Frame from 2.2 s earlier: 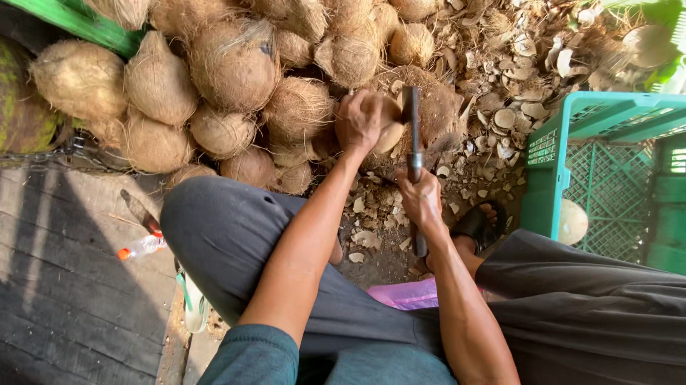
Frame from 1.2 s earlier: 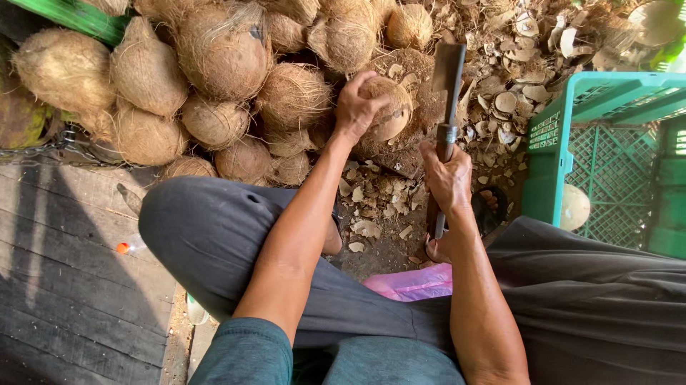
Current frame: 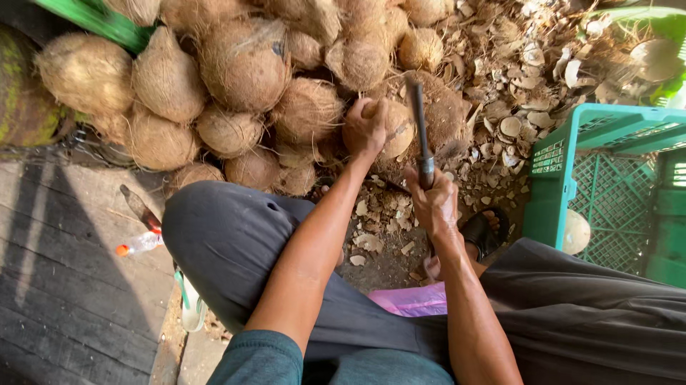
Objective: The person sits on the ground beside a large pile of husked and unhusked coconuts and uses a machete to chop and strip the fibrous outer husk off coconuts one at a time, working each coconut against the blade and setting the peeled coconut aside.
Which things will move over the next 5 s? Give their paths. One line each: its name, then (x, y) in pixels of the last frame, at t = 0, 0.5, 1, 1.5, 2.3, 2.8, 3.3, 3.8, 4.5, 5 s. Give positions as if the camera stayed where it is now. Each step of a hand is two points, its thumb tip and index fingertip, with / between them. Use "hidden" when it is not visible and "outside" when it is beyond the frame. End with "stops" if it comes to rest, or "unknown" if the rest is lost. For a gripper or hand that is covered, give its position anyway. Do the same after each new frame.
machete with metal collar: (427, 166) (435, 161) (428, 167) (427, 167) (436, 170) (440, 159) (524, 155) (423, 165) (451, 168) (412, 166)
left hand: (383, 93)/(377, 109) (393, 98)/(383, 107) (397, 100)/(378, 97) (389, 107)/(360, 98) (384, 103)/(368, 98) (384, 104)/(354, 99) (403, 125)/(390, 95) (380, 90)/(373, 107) (381, 92)/(372, 114) (382, 88)/(376, 97)
right hand: (411, 168)/(419, 187) (419, 166)/(425, 183) (418, 175)/(420, 188) (413, 177)/(428, 193) (422, 176)/(430, 191) (420, 168)/(427, 181) (495, 159)/(495, 170) (413, 177)/(423, 181) (421, 162)/(422, 184) (400, 174)/(404, 190)

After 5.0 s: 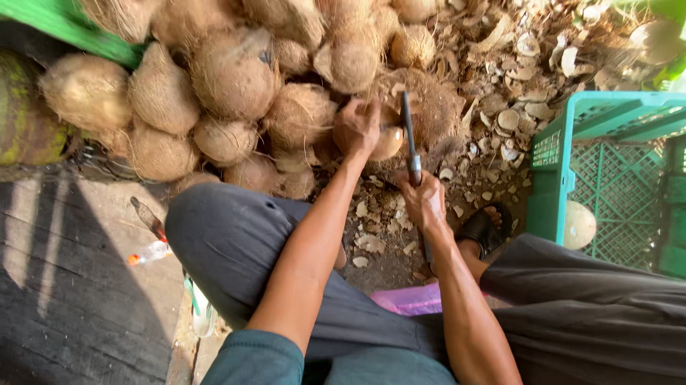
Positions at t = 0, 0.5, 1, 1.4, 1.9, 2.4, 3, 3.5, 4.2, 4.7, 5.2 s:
machete with metal collar: (414, 166) (416, 162) (422, 172) (445, 157) (429, 169) (433, 163) (420, 167) (426, 176) (443, 155) (420, 168) (418, 172)
left hand: (378, 90)/(374, 100) (379, 99)/(378, 115) (387, 93)/(375, 107) (397, 112)/(381, 99) (386, 99)/(377, 98) (383, 110)/(372, 102) (383, 108)/(375, 105) (402, 116)/(363, 100) (383, 100)/(370, 101) (382, 101)/(374, 116) (378, 104)/(375, 107)
right hand: (401, 174)/(407, 190) (400, 170)/(411, 186) (414, 179)/(417, 192) (425, 165)/(433, 180) (417, 178)/(420, 190) (412, 172)/(420, 188) (408, 172)/(414, 189) (408, 181)/(412, 194) (420, 164)/(425, 182) (411, 166)/(416, 176) (408, 178)/(409, 186)

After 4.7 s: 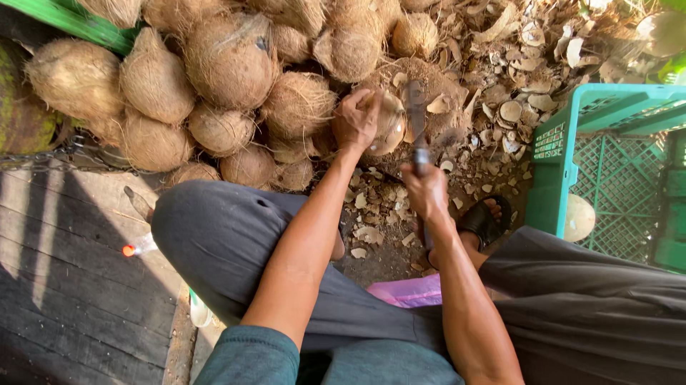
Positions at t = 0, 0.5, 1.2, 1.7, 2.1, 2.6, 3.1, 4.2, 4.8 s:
partly shelled coconut: (375, 123) (373, 125) (370, 125) (368, 124) (368, 122) (371, 124) (375, 124) (373, 87) (373, 127)
machete with metal collar: (420, 158) (418, 163) (425, 157) (417, 158) (415, 162) (415, 166) (451, 145) (414, 159) (441, 148)
left hand: (382, 88)/(374, 105) (378, 91)/(374, 95) (372, 95)/(365, 89) (371, 96)/(364, 96) (376, 91)/(365, 91) (377, 98)/(368, 98) (378, 102)/(369, 99) (371, 74)/(353, 59) (382, 107)/(367, 97)
right hand: (411, 156)/(416, 166) (408, 168)/(408, 177) (408, 171)/(411, 182) (401, 170)/(405, 181) (393, 170)/(400, 183) (397, 179)/(400, 183) (424, 157)/(428, 173) (408, 174)/(416, 183) (421, 157)/(427, 173)

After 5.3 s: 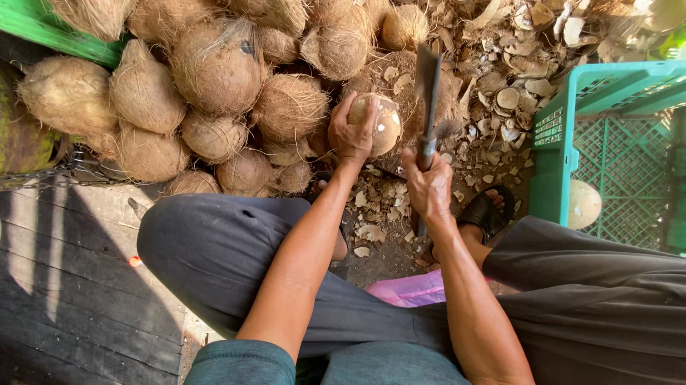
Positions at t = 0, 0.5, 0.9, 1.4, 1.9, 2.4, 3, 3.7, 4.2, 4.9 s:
machete with metal collar: (427, 144) (420, 157) (428, 156) (427, 153) (419, 154) (415, 161) (500, 128) (433, 140) (436, 148) (456, 141)
left hand: (373, 105)/(354, 92) (372, 109)/(357, 94) (378, 110)/(361, 95) (375, 108)/(361, 94) (373, 111)/(359, 95) (378, 108)/(360, 91) (397, 119)/(363, 88) (383, 110)/(353, 105) (374, 123)/(346, 108) (385, 126)/(360, 93)
right hand: (409, 154)/(418, 172) (412, 174)/(411, 180) (412, 172)/(413, 181) (409, 170)/(412, 183) (406, 171)/(409, 183) (402, 177)/(409, 187) (476, 139)/(481, 151) (416, 147)/(427, 166) (427, 158)/(430, 167) (445, 153)/(452, 162)

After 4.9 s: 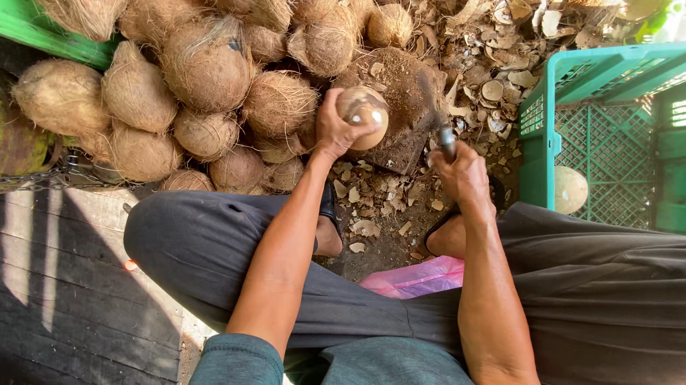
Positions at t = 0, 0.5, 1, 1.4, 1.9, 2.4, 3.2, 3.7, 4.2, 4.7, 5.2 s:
machete with metal collar: (446, 139) (419, 143) (417, 144) (418, 141) (415, 141) (419, 145) (421, 148) (416, 142) (419, 139) (412, 147) (413, 154)
left hand: (377, 127)/(352, 96) (369, 84)/(361, 82) (374, 85)/(367, 88) (376, 88)/(372, 95) (376, 89)/(371, 104) (366, 88)/(355, 87) (363, 92)/(361, 98) (362, 91)/(360, 96) (373, 92)/(362, 92) (370, 94)/(363, 86) (375, 99)/(366, 95)
right hand: (436, 151)/(444, 160) (405, 151)/(415, 166) (402, 154)/(414, 174) (405, 153)/(412, 170) (405, 149)/(411, 162) (406, 159)/(418, 172) (406, 151)/(418, 168) (399, 149)/(411, 167) (400, 139)/(410, 160) (398, 154)/(404, 168) (398, 162)/(407, 176)

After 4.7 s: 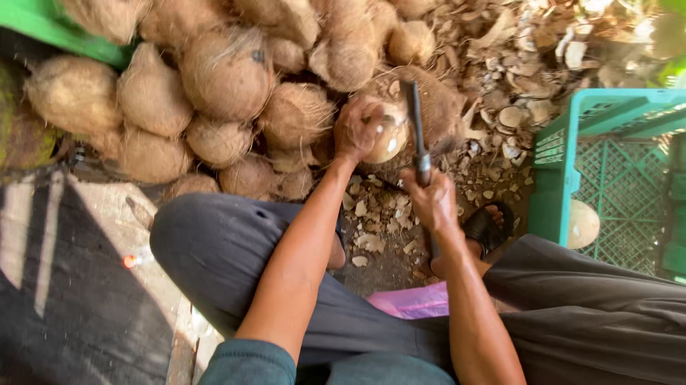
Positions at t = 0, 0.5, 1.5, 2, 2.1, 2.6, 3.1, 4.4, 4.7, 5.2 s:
machete with metal collar: (422, 164) (422, 169) (413, 171) (445, 161) (418, 175) (420, 170) (416, 167) (419, 166) (434, 150) (418, 160)
left hand: (384, 105)/(378, 95) (389, 110)/(380, 105) (390, 114)/(363, 103) (394, 119)/(372, 105) (395, 114)/(372, 100) (393, 115)/(371, 100) (382, 113)/(363, 96) (384, 105)/(369, 100) (373, 111)/(381, 95) (368, 107)/(363, 96)
right hand: (408, 169)/(412, 183) (406, 175)/(414, 190) (402, 177)/(409, 192) (420, 165)/(425, 182) (405, 191)/(408, 198) (402, 181)/(407, 194) (396, 177)/(407, 190) (407, 174)/(410, 184) (414, 162)/(424, 181) (401, 174)/(405, 186)

